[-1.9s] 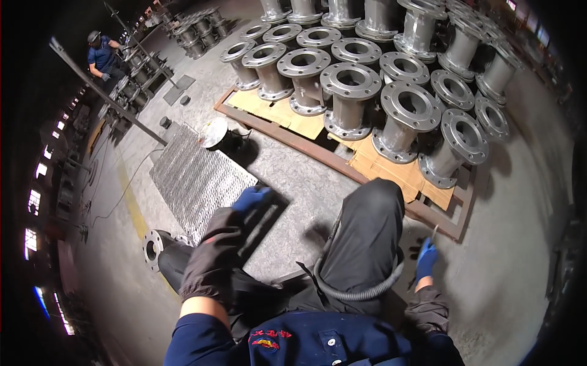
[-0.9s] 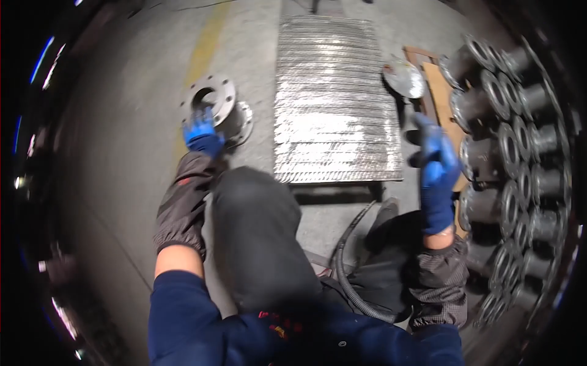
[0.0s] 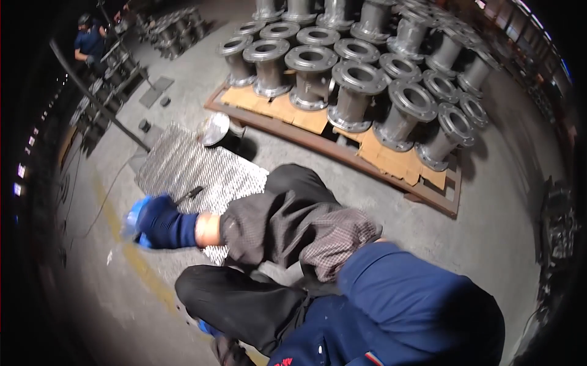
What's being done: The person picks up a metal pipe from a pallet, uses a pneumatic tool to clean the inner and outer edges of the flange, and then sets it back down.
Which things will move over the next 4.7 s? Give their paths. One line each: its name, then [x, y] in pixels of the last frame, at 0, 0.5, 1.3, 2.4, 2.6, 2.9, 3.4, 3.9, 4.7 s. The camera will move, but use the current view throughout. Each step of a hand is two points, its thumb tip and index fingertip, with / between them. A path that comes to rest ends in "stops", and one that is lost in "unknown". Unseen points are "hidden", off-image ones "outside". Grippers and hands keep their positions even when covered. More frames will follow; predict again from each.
gray flanged metal valve body: [189, 288] [223, 322] [223, 328] [180, 201] [187, 191] [193, 188] [187, 203] [203, 197] [197, 207]
thin metal scraper tool: [165, 207] [191, 290] [201, 323] [187, 175] [191, 136] [207, 130] [194, 134] [212, 120] [207, 134]
left hand: [210, 305]/[193, 301] [233, 343]/[229, 343] [219, 337]/[217, 337] [151, 213]/[156, 205] [153, 195]/[163, 194] [154, 193]/[162, 192] [172, 218]/[190, 217] [167, 190]/[177, 198] [157, 204]/[169, 203]
right hand: [137, 239]/[131, 232] [180, 301]/[186, 297] [210, 319]/[212, 318] [191, 162]/[193, 162] [202, 145]/[204, 146] [202, 138]/[202, 138] [197, 145]/[189, 145] [213, 140]/[210, 141] [203, 154]/[202, 153]

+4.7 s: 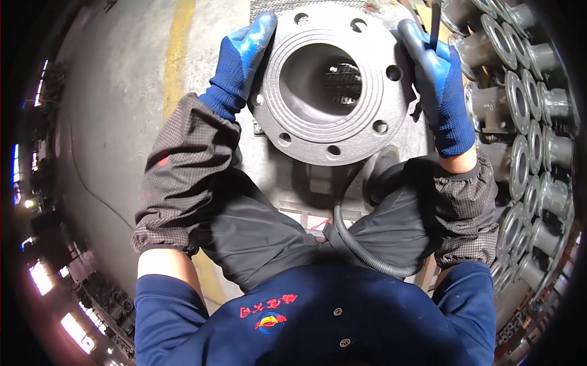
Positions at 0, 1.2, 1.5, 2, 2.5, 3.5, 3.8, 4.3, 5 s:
gray flanged metal valve body: [330, 87] [292, 83] [286, 88] [282, 95] [286, 82] [273, 68] stops
thin metal scraper tool: [434, 38] [387, 62] [376, 67] [370, 76] [375, 71] [395, 59] [392, 54] [374, 48] [372, 46]
left hand: [268, 17]/[281, 29] [252, 120]/[216, 86] [242, 110]/[222, 81] [231, 82]/[208, 48] [233, 73]/[216, 36] [209, 46]/[209, 18] [211, 46]/[207, 21] stops
right hand: [402, 43]/[397, 37] [376, 65]/[373, 69] [357, 78]/[350, 64] [350, 89]/[347, 76] [359, 70]/[350, 73] [389, 61]/[381, 43] [383, 56]/[369, 37] [383, 57]/[361, 38] [375, 48]/[353, 35]

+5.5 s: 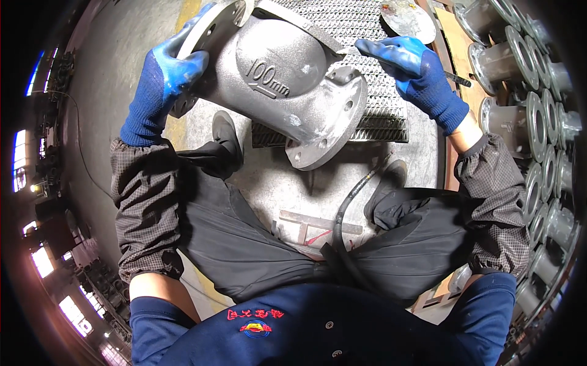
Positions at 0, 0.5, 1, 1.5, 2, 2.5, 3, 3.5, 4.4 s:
left hand: [204, 55]/[199, 23] [201, 56]/[196, 23] [200, 55]/[193, 24] [193, 56]/[192, 28] [196, 55]/[196, 26] [196, 58]/[191, 31] [199, 58]/[191, 31] [200, 57]/[194, 31] [199, 59]/[188, 35]
right hand: [393, 62]/[366, 47] [386, 61]/[365, 46] [378, 67]/[360, 49] [379, 69]/[357, 48] [387, 66]/[352, 49] [388, 60]/[351, 46] [392, 56]/[349, 41] [391, 58]/[352, 42] [385, 57]/[349, 43]

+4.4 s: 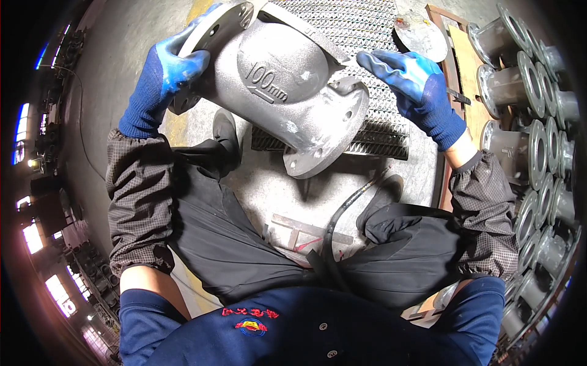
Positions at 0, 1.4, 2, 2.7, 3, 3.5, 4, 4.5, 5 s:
gray flanged metal valve body: [272, 84] [285, 87] [285, 87] [279, 97] [300, 100] [262, 96] [248, 124] [293, 100] [294, 116]
thin metal scraper tool: [390, 73] [401, 53] [388, 59] [391, 167] [382, 161] [370, 143] [368, 153] [372, 173] [364, 198]
left hand: [208, 55]/[200, 29] [222, 52]/[216, 20] [223, 55]/[217, 21] [219, 80]/[228, 54] [250, 119]/[230, 46] [199, 101]/[191, 62] [173, 107]/[178, 79] [222, 108]/[212, 41] [241, 134]/[226, 59]
right hand: [395, 73]/[361, 56] [394, 66]/[390, 34] [359, 68]/[370, 47] [384, 141]/[362, 147] [381, 137]/[363, 150] [360, 123]/[348, 136] [349, 133]/[340, 140] [376, 120]/[358, 124] [364, 139]/[350, 145]

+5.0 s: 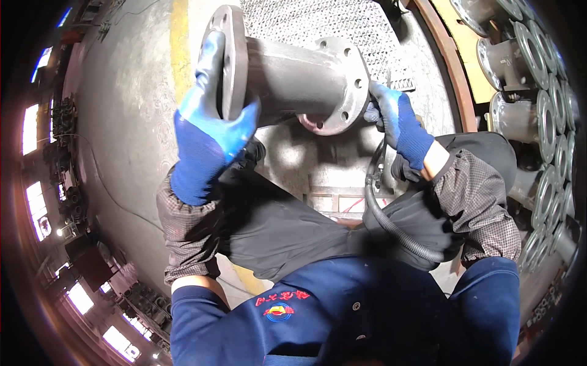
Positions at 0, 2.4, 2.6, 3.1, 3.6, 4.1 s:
gray flanged metal valve body: [289, 77] [270, 79] [269, 80] [268, 87] [248, 91] [279, 69]
thin metal scraper tool: [383, 137] [333, 24] [328, 29] [335, 23] [345, 37] [372, 19]
left hand: [246, 99]/[213, 42] [268, 80]/[228, 32] [190, 68]/[191, 58] [203, 91]/[232, 72] [186, 104]/[165, 79] [202, 62]/[205, 34]
right hand: [361, 83]/[352, 93] [298, 1]/[294, 17] [285, 0]/[297, 22] [303, 12]/[299, 32] [317, 35]/[309, 38] [364, 18]/[357, 5]

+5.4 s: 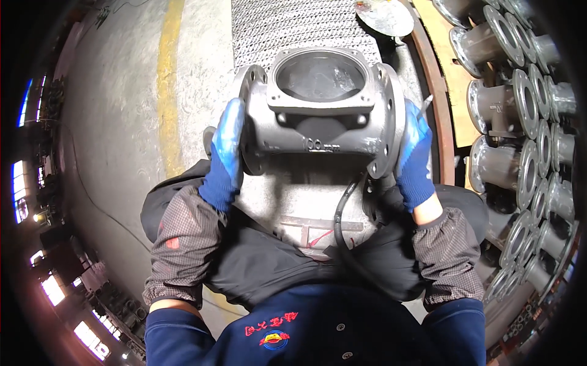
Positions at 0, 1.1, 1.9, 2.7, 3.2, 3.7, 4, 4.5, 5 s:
gray flanged metal valve body: [321, 114] [264, 111] [259, 105] [266, 95] [260, 98] [249, 112] [234, 127] [242, 123] [244, 119]
thin metal scraper tool: [423, 110] [327, 176] [411, 84] [419, 60] [414, 46] [343, 58] [331, 52] [352, 45] [336, 29]
left hand: [260, 131]/[249, 108] [195, 118]/[173, 81] [193, 122]/[179, 68] [187, 123]/[178, 75] [192, 104]/[178, 57] [187, 102]/[170, 66] [182, 110]/[172, 55] [186, 97]/[184, 37] [187, 95]/[184, 37]
right hand: [408, 103]/[394, 96] [353, 106]/[339, 104] [416, 98]/[409, 91] [421, 58]/[417, 51] [411, 38]/[405, 29] [333, 58]/[317, 62] [310, 74]/[313, 75] [330, 67]/[335, 64] [309, 46]/[313, 43]

